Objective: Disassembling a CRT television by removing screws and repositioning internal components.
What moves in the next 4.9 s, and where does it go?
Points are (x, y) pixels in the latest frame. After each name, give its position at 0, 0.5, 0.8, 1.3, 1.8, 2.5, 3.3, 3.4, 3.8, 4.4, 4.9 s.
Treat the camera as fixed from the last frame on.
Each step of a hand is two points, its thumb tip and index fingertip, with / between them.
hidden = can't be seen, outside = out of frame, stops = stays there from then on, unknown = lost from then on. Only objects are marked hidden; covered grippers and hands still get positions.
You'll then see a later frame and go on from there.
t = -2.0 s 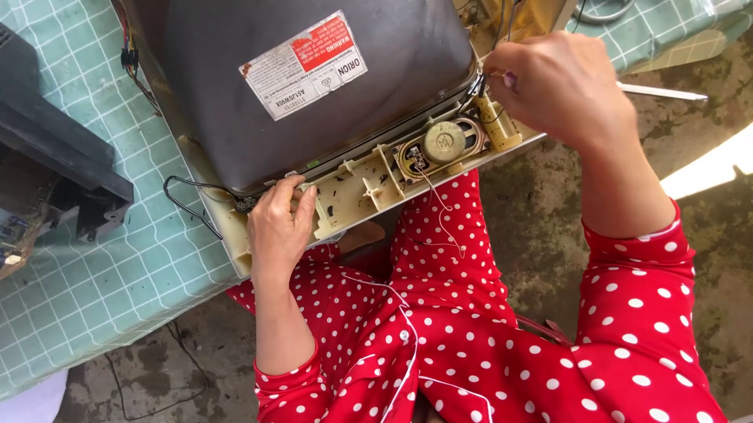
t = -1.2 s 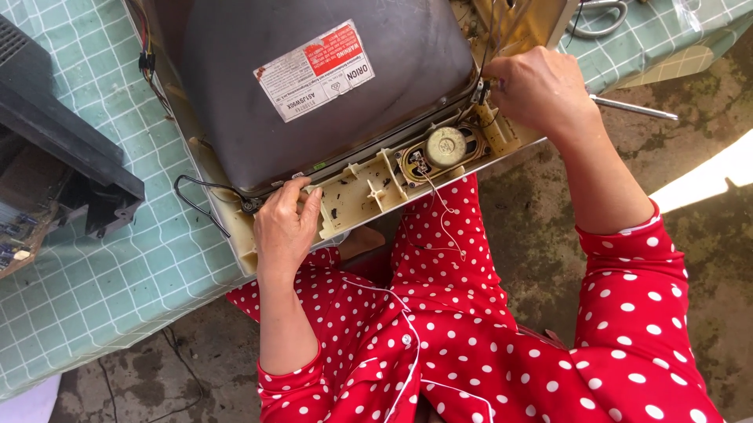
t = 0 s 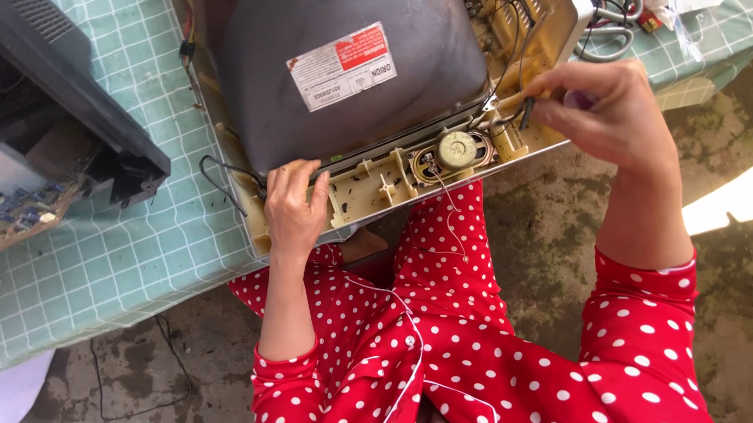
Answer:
purple-handled screwdriver: (579, 101) (469, 193) (444, 233) (503, 298) (476, 373) (480, 352) (504, 203) (504, 198) (469, 212) (470, 194) (524, 183)
screw with washer and black wire clip: (508, 119) (410, 217) (391, 251) (366, 265) (374, 278) (375, 276) (386, 247) (389, 240) (359, 230) (388, 208) (439, 160)
left hand: (324, 173)/(317, 163) (410, 241)/(401, 211) (385, 253)/(393, 243) (359, 272)/(365, 262) (367, 286)/(367, 280) (370, 284)/(369, 277) (382, 263)/(376, 247) (386, 255)/(380, 239) (355, 244)/(351, 229) (386, 220)/(379, 202) (436, 209)/(428, 178)
right hand: (534, 105)/(530, 99) (426, 201)/(418, 203) (406, 248)/(395, 244) (666, 375)/(624, 337) outside (661, 415)/outside (641, 161)/(611, 154) (631, 158)/(605, 155) (564, 192)/(527, 187) (534, 182)/(512, 184) (596, 181)/(569, 182)

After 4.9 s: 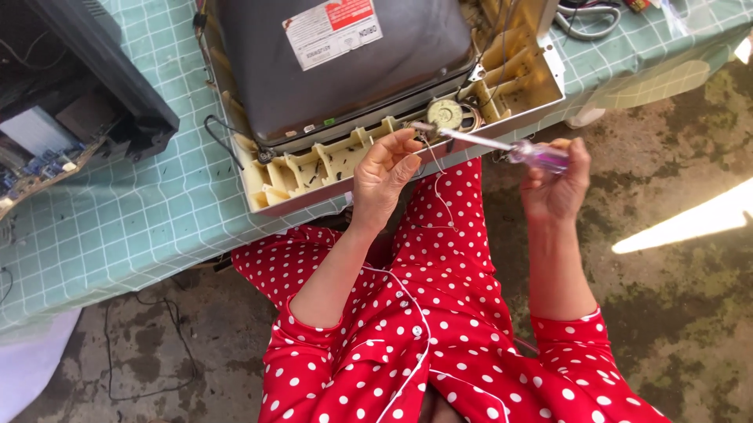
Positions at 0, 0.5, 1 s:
purple-handled screwdriver: (513, 149) (609, 105) (586, 87)
screw with washer and black wire clip: (431, 128) (518, 76) (498, 75)
left hand: (419, 158)/(412, 130) (396, 153)/(395, 139) (368, 151)/(366, 137)
right hand: (582, 142)/(557, 146) (683, 99)/(667, 114) (651, 65)/(643, 89)

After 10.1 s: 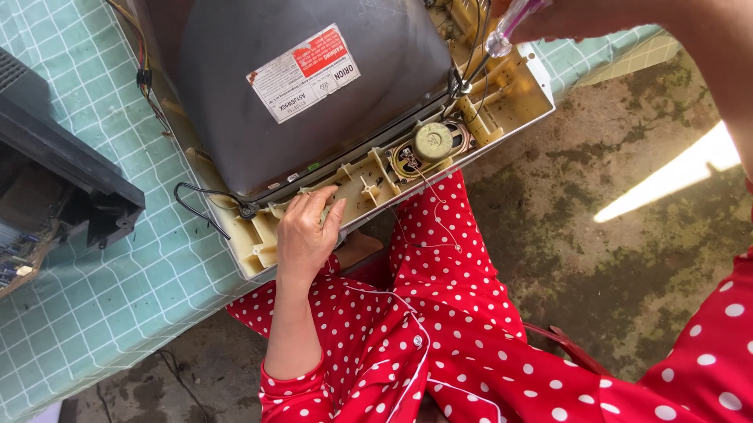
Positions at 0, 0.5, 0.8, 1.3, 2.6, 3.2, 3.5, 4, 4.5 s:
purple-handled screwdriver: hidden hidden (499, 57) (513, 47) (550, 60) (536, 60) (531, 55) (523, 49) (528, 53)
left hand: (341, 200)/(336, 190) (409, 158)/(403, 136) (496, 75)/(483, 54) (512, 62)/(495, 60) (514, 95)/(493, 76) (503, 97)/(485, 72) (510, 105)/(489, 72) (506, 96)/(490, 76) (506, 95)/(492, 75)

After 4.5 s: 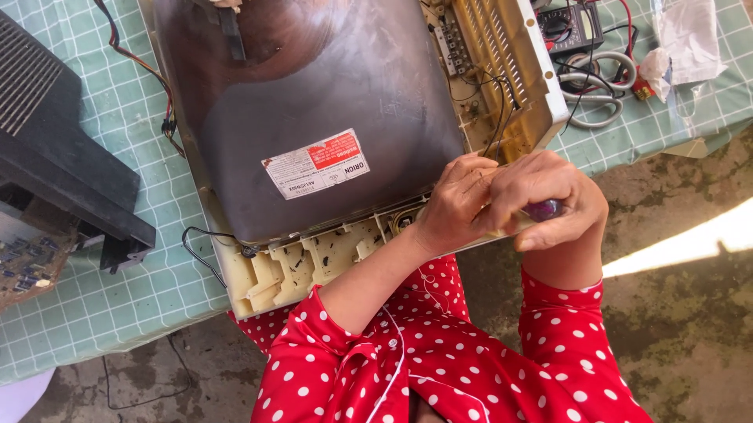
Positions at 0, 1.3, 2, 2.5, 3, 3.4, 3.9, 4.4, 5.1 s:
purple-handled screwdriver: (532, 211) (515, 167) (539, 179) (540, 175) (542, 172) (542, 170) (525, 163) (531, 154) (507, 167)
left hand: (515, 200)/(506, 176) (499, 182)/(487, 163) (516, 193)/(509, 163) (547, 184)/(535, 150) (549, 183)/(540, 156) (534, 181)/(526, 154) (521, 179)/(512, 148) (508, 176)/(499, 148) (501, 179)/(489, 147)
right hand: (507, 243)/(497, 230) (503, 170)/(489, 159) (523, 197)/(513, 189) (556, 171)/(577, 185) (591, 140)/(602, 156) (543, 173)/(536, 171) (579, 111)/(570, 138) (497, 135)/(503, 141) (476, 183)/(471, 163)

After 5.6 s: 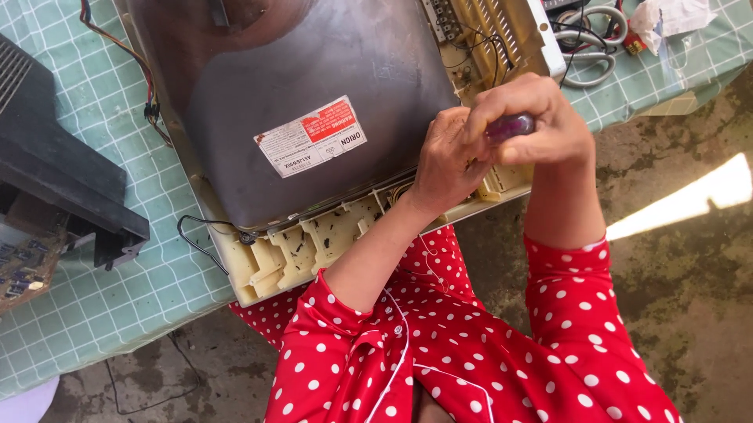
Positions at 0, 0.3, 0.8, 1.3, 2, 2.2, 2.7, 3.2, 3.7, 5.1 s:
purple-handled screwdriver: (501, 129) (520, 120) (511, 115) (506, 121) (503, 125) (526, 109) (488, 197) (449, 231) (411, 234) (518, 31)
left hand: (502, 150)/(491, 120) (499, 141)/(487, 118) (498, 141)/(487, 125) (499, 147)/(487, 122) (493, 144)/(481, 124) (494, 141)/(488, 118) (452, 128)/(454, 102) (409, 209)/(416, 187) (404, 227)/(414, 202) (358, 233)/(355, 224)
right hand: (495, 151)/(473, 144) (485, 104)/(491, 115) (479, 123)/(482, 129) (487, 153)/(479, 151) (472, 140)/(481, 123) (492, 103)/(503, 109) (461, 203)/(469, 194) (404, 286)/(428, 258) (364, 303)/(384, 293) (476, 50)/(506, 25)

